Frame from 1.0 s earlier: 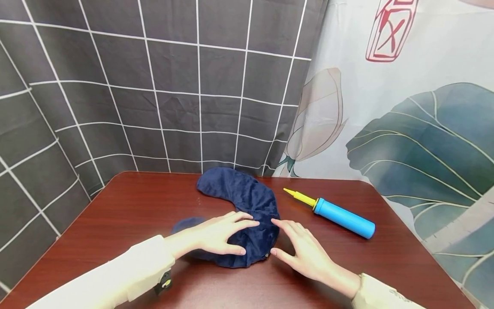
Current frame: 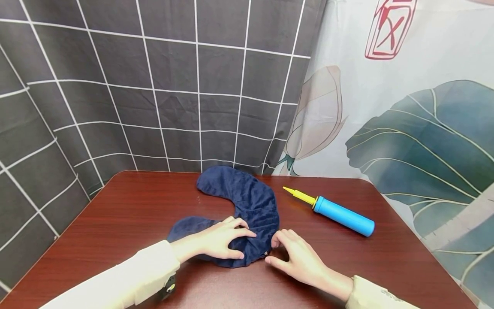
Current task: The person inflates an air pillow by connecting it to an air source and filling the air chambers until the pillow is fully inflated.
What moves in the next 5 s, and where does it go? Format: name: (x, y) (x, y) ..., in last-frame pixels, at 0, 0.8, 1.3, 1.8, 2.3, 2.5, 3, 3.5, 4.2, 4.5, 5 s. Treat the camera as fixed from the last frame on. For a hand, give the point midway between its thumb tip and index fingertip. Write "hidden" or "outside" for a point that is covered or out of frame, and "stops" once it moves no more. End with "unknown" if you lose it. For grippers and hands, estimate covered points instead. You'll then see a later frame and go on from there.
left hand: (252, 248) (252, 248) (250, 250) (248, 253) (247, 254) (249, 253) (259, 254) (258, 256) (258, 257) (256, 260) (247, 266)
right hand: (273, 255) (268, 257) (266, 258) (267, 258) (268, 258) (268, 259) (268, 263) (273, 262) (284, 237) stops

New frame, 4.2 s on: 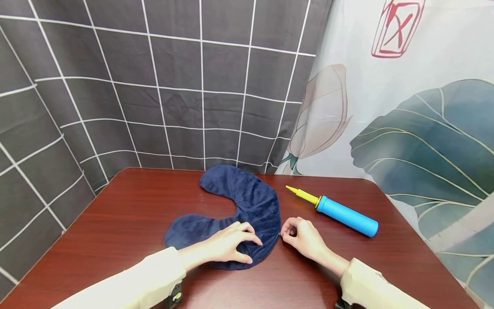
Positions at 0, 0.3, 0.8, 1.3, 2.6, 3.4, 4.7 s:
left hand: (260, 256) (258, 258) (250, 264) (240, 267) (261, 256) stops
right hand: (287, 236) (287, 236) (286, 236) (283, 235) (285, 223) (284, 207) (281, 206)

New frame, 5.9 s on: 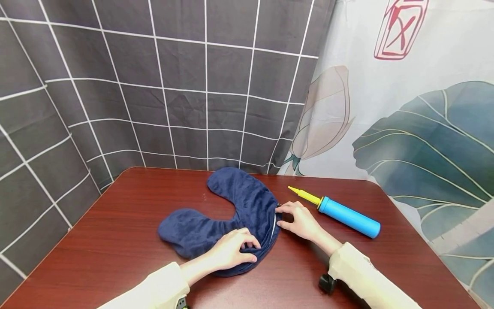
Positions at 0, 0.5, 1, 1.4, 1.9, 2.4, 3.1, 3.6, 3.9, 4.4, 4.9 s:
left hand: (261, 256) (259, 250) (249, 230) (244, 227) (237, 225) (241, 226) (245, 229) stops
right hand: (279, 218) (281, 219) (280, 220) (280, 220) (278, 220) (278, 220) (278, 219) (266, 219) (257, 226) stops

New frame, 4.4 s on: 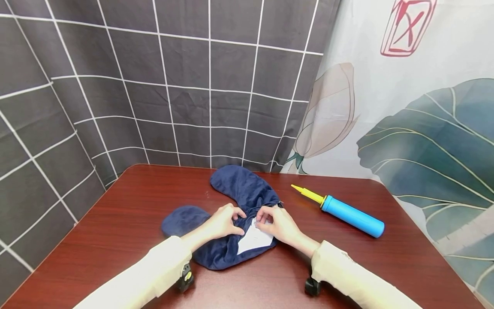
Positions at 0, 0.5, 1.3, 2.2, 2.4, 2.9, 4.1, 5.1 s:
left hand: (247, 227) (247, 228) (247, 228) (248, 226) (247, 222) (252, 219) (259, 226) (258, 227)
right hand: (260, 225) (260, 225) (264, 222) (264, 224) (264, 224) (266, 223) (267, 222) (281, 212)

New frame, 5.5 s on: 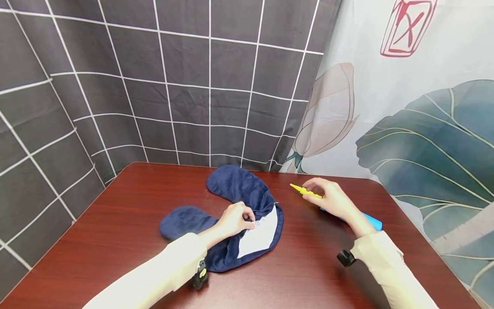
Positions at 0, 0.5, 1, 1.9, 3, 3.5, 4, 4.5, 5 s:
blue hand pump with yellow nozzle: (343, 211) (343, 211) (342, 211) (342, 212) (329, 219) (324, 226) (322, 228) stops
right hand: (307, 193) (322, 194) (327, 200) (332, 206) (317, 219) (312, 226) (311, 228) (309, 229) (306, 228)

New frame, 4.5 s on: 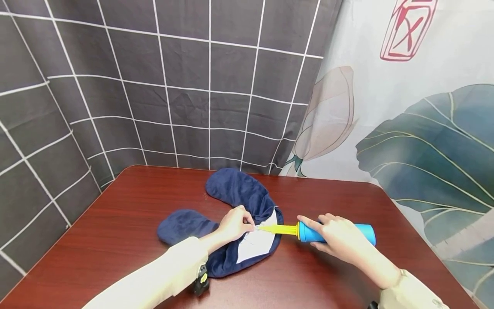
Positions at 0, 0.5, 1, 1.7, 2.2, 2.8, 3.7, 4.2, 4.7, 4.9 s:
navy U-shaped inflatable neck pillow: (248, 223) (248, 224) (248, 223) (246, 223) (241, 219) stops
blue hand pump with yellow nozzle: (321, 233) (319, 231) (318, 230) (316, 239) (309, 242) (307, 241) (307, 240) (317, 242) (342, 247) (353, 249)
left hand: (256, 229) (256, 230) (256, 230) (252, 230) (246, 226) (255, 219) (284, 234) stops
right hand: (309, 233) (306, 232) (304, 230) (312, 241) (305, 243) (304, 241) (303, 241) (317, 243) (349, 250) (362, 251)

